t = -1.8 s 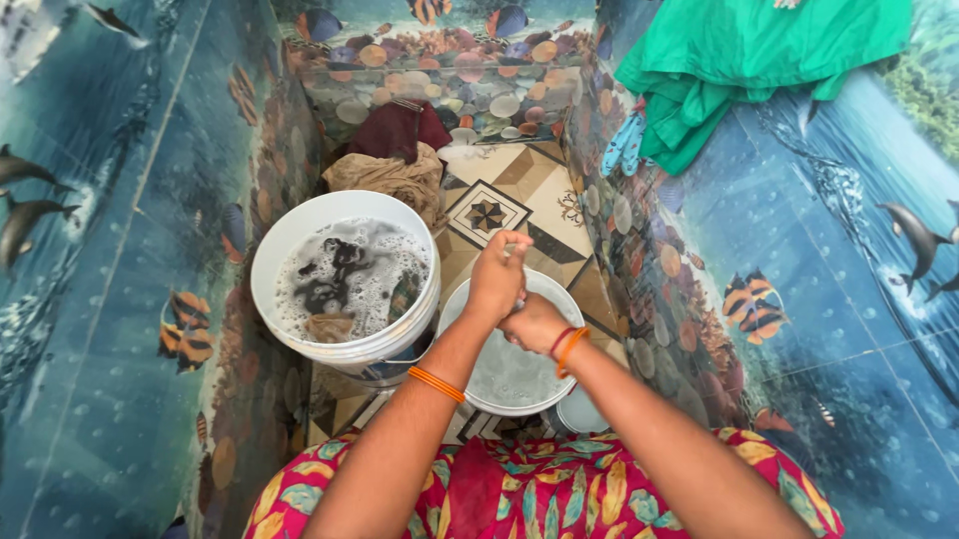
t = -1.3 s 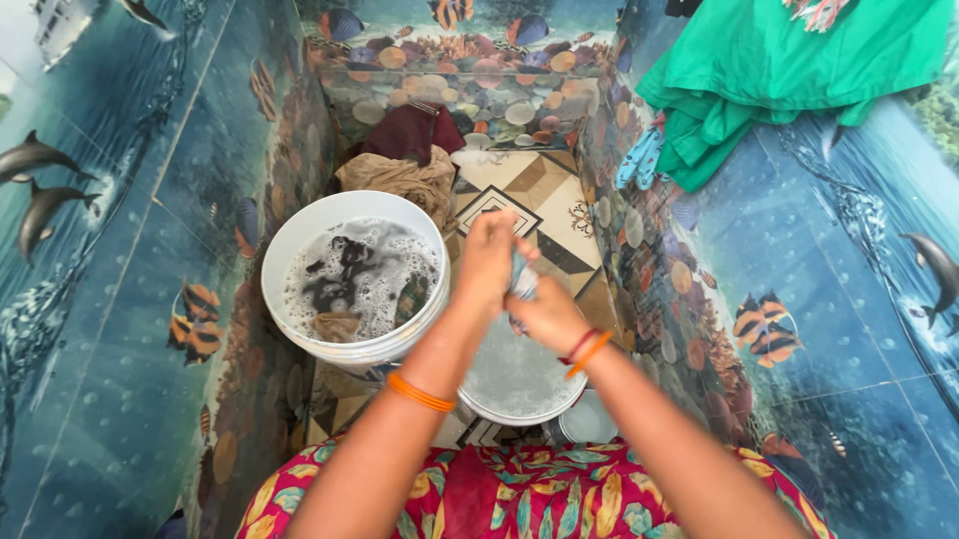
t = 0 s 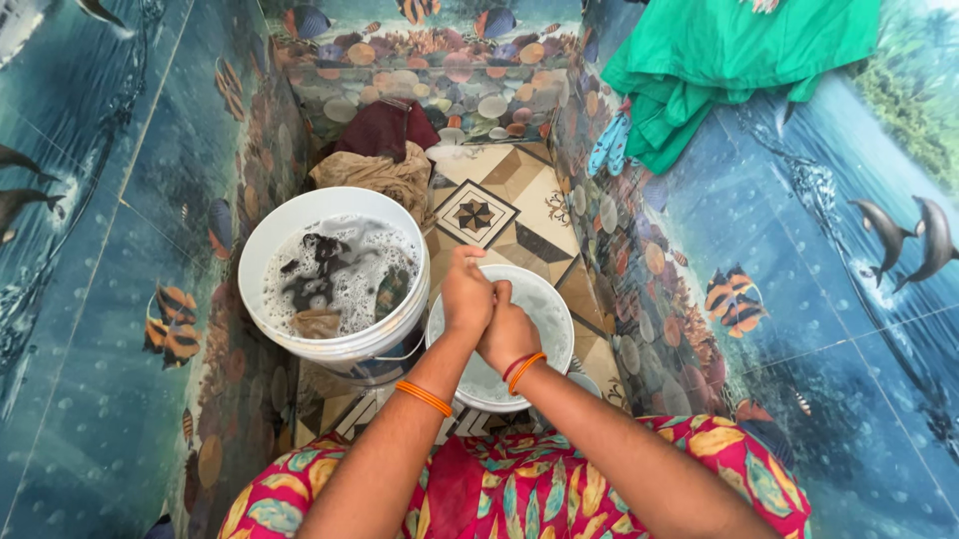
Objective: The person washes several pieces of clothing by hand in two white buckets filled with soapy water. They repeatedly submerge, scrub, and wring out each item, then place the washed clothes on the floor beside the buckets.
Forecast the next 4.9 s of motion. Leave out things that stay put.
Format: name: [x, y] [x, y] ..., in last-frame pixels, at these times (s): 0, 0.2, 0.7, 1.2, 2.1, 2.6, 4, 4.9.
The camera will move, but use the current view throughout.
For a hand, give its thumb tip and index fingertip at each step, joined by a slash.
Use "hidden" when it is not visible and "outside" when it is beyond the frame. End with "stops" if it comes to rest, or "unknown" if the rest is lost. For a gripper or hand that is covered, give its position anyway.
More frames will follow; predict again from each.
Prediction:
blue checked cloth: [484, 284] [482, 287] [498, 274] [524, 236] [528, 317] [503, 278] hidden hidden
bunch of tan and black socks: [316, 293] [316, 293] [316, 293] [316, 293] [316, 293] [316, 293] [316, 293] [339, 216]
dark green plaid cloth: [393, 289] [393, 289] [393, 289] [393, 289] [393, 289] [393, 289] [393, 289] [381, 259]
left hand: [473, 264]/[479, 258] [474, 231]/[471, 239] [467, 289]/[478, 246] [425, 282]/[435, 248] [480, 319]/[467, 273] [506, 258]/[508, 215] [265, 239]/[252, 213] [289, 229]/[268, 210]
right hand: [472, 319]/[496, 291] [480, 307]/[493, 254] [510, 275]/[498, 269] [613, 165]/[565, 182] [697, 175]/[668, 182] [542, 269]/[551, 217] outside [366, 309]/[358, 296]

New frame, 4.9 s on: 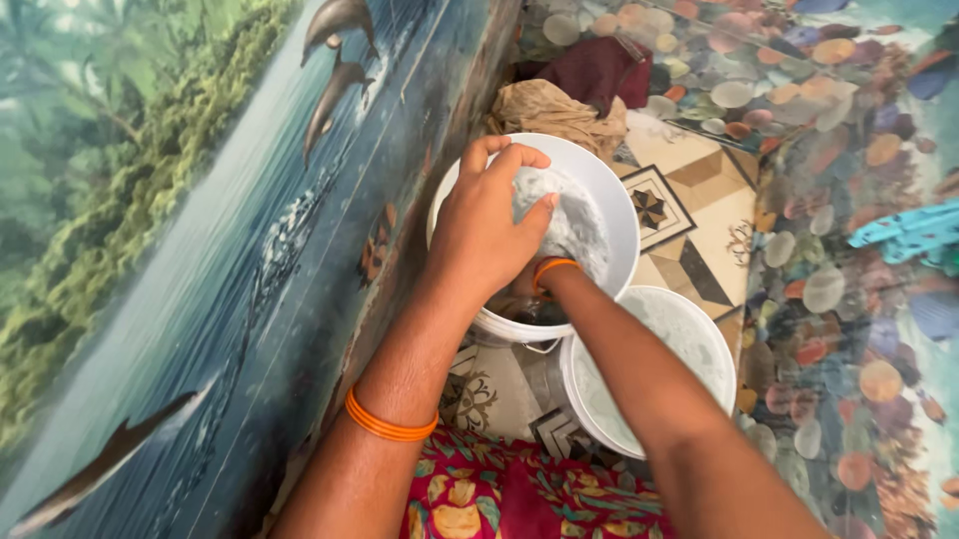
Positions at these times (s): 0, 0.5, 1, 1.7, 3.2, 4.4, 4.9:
bunch of tan and black socks: [635, 229] [754, 188] [684, 306] [645, 371] [640, 357] [673, 378] [712, 407]
dark green plaid cloth: [628, 290] [650, 274] hidden hidden [635, 405] stops
tan sock with dark stripes: hidden hidden hidden hidden hidden [782, 261] [818, 364]
left hand: [550, 203]/[539, 168] [586, 213]/[581, 183] [607, 241]/[602, 216] [613, 263]/[608, 236] [430, 360]/[425, 332] [813, 222]/[805, 236] [821, 353]/[862, 315]
right hand: [504, 280]/[498, 260] [748, 163]/[769, 149] unknown

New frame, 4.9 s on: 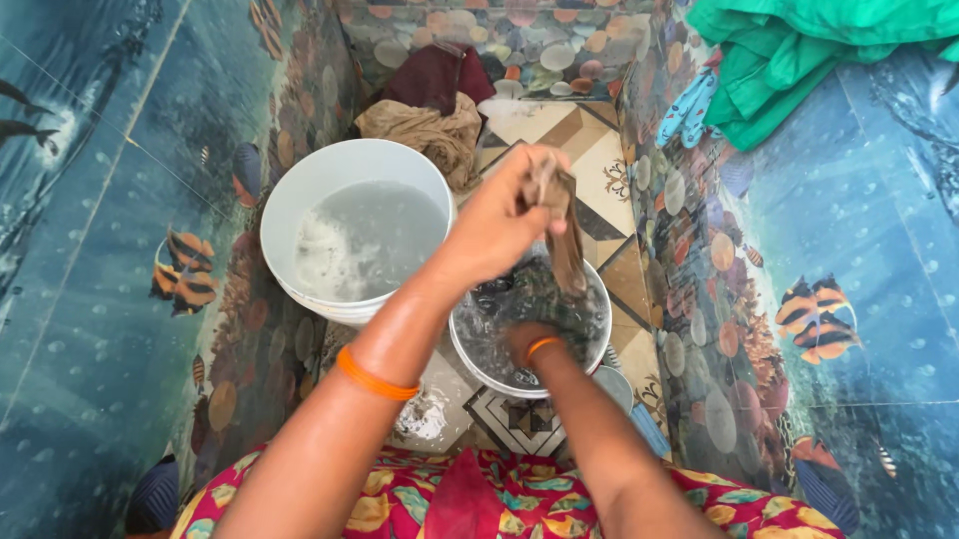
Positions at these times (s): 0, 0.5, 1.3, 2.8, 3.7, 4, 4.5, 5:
bunch of tan and black socks: [491, 287] [508, 284] [532, 279] [541, 283] [562, 283] [590, 264] [562, 210] [570, 248]
tan sock with dark stripes: [557, 217] [547, 296] hidden hidden hidden hidden hidden hidden
left hand: [556, 206]/[567, 163] [511, 252]/[513, 247] [533, 231]/[528, 222] [520, 216]/[512, 198] [561, 299]/[552, 237] [597, 309]/[570, 243] [541, 193]/[560, 183] [567, 216]/[537, 209]
right hand: [519, 357]/[508, 344] [574, 285]/[575, 274] [533, 268]/[519, 259] [561, 278]/[551, 275] [569, 248]/[579, 249] [616, 220]/[601, 216] [614, 243]/[603, 222] [576, 231]/[551, 232]

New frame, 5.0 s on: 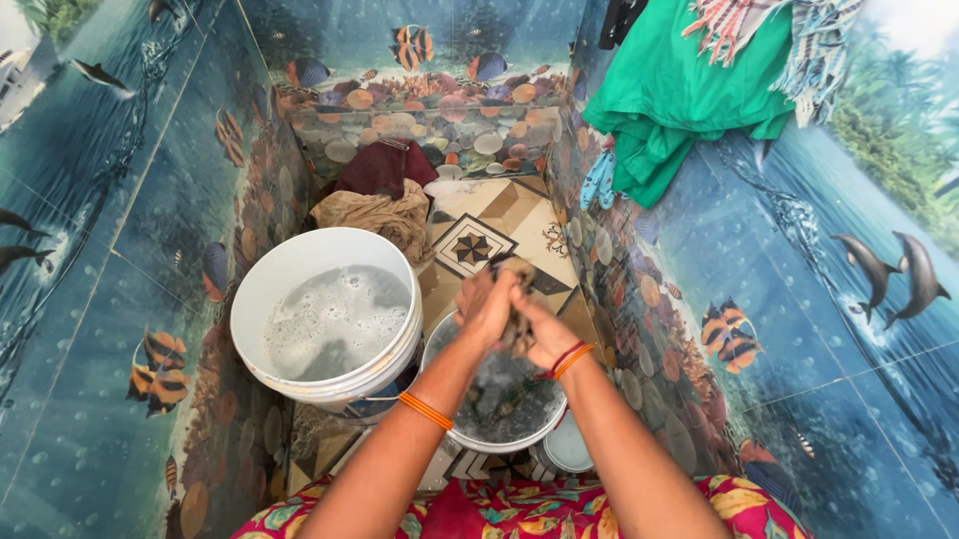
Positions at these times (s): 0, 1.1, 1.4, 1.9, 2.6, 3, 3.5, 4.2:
bunch of tan and black socks: [512, 299] [504, 293] [501, 290] [486, 341] [492, 311] [495, 296] [471, 333] hidden
left hand: [509, 273]/[483, 270] [494, 279]/[474, 258] [499, 230]/[500, 241] [515, 278]/[559, 248] [494, 293]/[476, 270] [481, 226]/[478, 203] [500, 270]/[527, 244] [497, 279]/[495, 257]
right hand: [516, 285]/[497, 289] [478, 333]/[499, 307] [486, 299]/[492, 291] [492, 332]/[465, 354] [479, 354]/[493, 346] [475, 313]/[469, 334] [477, 340]/[470, 372] [470, 329]/[478, 321]

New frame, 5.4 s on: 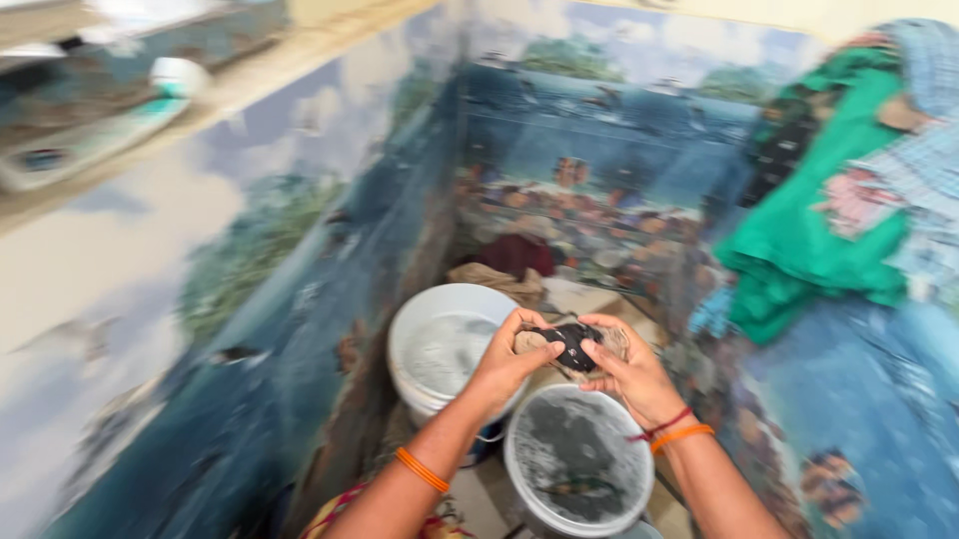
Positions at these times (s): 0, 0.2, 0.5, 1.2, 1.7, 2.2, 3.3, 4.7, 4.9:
bunch of tan and black socks: [569, 344] [592, 376] [584, 391] [574, 393] [574, 378] [587, 401] [578, 407] [622, 411] [621, 407]
left hand: [556, 350]/[543, 332] [583, 400]/[562, 355] [586, 407]/[575, 380] [567, 386]/[561, 375] [539, 361]/[527, 335] [603, 407]/[581, 353] [524, 356]/[541, 359] [586, 386]/[583, 377] [590, 380]/[578, 363]
right hand: [591, 350]/[587, 322] [605, 366]/[615, 345] [601, 382]/[606, 355] [599, 395]/[613, 379] [658, 369]/[670, 348] [614, 382]/[613, 373] [633, 373]/[620, 369] [726, 372]/[718, 362] [685, 389]/[685, 380]

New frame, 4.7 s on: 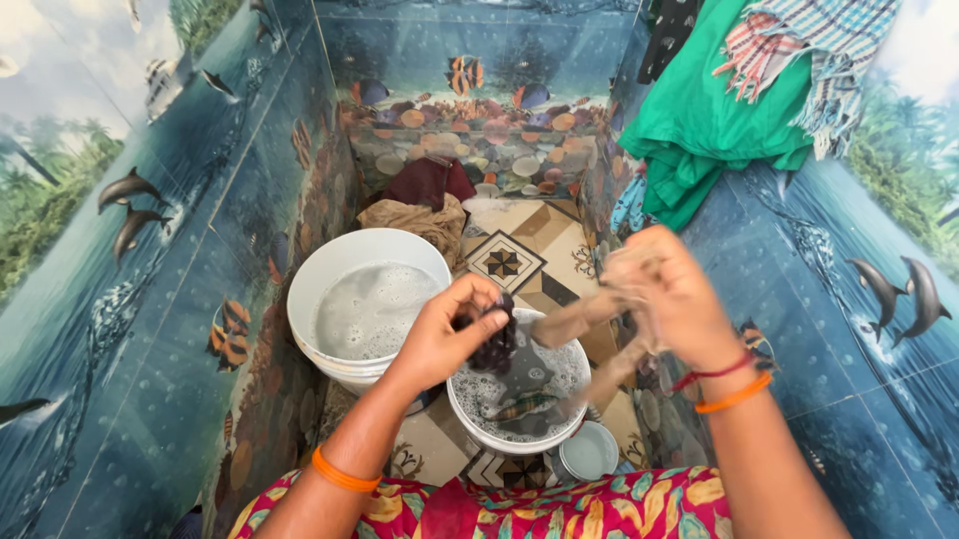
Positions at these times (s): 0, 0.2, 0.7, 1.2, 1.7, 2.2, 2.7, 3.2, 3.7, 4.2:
bunch of tan and black socks: [539, 329] [540, 324] [543, 338] [497, 350] [631, 257] outside hidden hidden hidden hidden
left hand: [498, 311]/[494, 302] [496, 306]/[482, 289] [533, 303]/[532, 286] [504, 316]/[498, 289] [545, 344]/[540, 272] [441, 321]/[444, 279] [406, 290]/[405, 268] [419, 292]/[417, 271] [416, 294]/[415, 274] [432, 304]/[431, 281]
right hand: [641, 264]/[634, 255] [607, 288]/[607, 279] [563, 324]/[560, 318] [560, 317]/[562, 306] [561, 289]/[593, 266] outside [574, 183]/[564, 166] [524, 430]/[508, 394] [534, 429]/[535, 386] [579, 298]/[575, 292]

